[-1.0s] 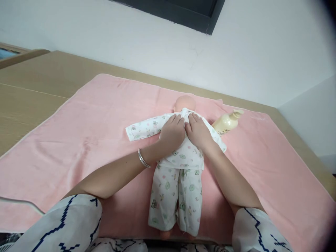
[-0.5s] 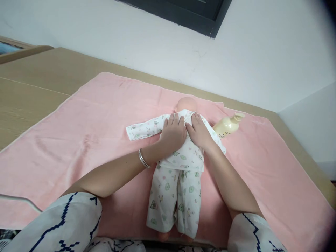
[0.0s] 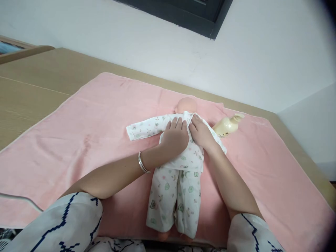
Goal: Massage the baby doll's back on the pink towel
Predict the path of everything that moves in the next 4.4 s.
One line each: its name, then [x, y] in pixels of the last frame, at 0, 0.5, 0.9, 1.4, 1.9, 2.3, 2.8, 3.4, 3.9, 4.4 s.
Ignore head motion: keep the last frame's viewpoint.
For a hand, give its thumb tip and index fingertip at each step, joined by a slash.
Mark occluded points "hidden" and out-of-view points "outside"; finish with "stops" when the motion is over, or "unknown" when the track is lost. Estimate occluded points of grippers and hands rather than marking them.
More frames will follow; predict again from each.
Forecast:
left hand: [185, 131]/[185, 121] [184, 128]/[183, 119] [181, 124]/[182, 118] [183, 125]/[182, 117] [181, 124]/[181, 126] [184, 131]/[185, 124] [183, 131]/[183, 123] [184, 130]/[187, 124] [179, 122]/[181, 113] [179, 122]/[181, 114]
right hand: [190, 124]/[186, 118] [189, 124]/[190, 118] [188, 130]/[186, 127] [188, 125]/[190, 118] [187, 130]/[187, 122] [190, 126]/[189, 120] [191, 123]/[189, 120] [188, 127]/[189, 118] [187, 125]/[185, 116] [186, 126]/[184, 117]

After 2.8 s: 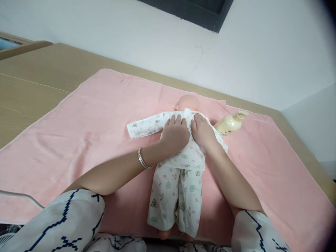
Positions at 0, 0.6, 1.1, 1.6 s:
left hand: [184, 128]/[184, 120] [185, 127]/[187, 122] [180, 119]/[181, 110] [180, 119]/[182, 111]

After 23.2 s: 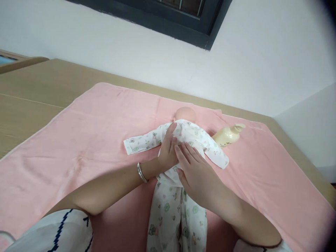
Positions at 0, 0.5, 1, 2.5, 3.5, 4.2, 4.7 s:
left hand: [175, 138]/[176, 124] [173, 139]/[176, 126] [175, 141]/[176, 126] [177, 141]/[180, 130] [182, 137]/[180, 125] [183, 140]/[182, 129] [183, 141]/[182, 131]
right hand: [181, 167]/[175, 146] [185, 148]/[178, 140] [184, 138]/[187, 126] [183, 140]/[182, 127] [188, 145]/[190, 133] [190, 138]/[189, 131] [189, 140]/[187, 135]

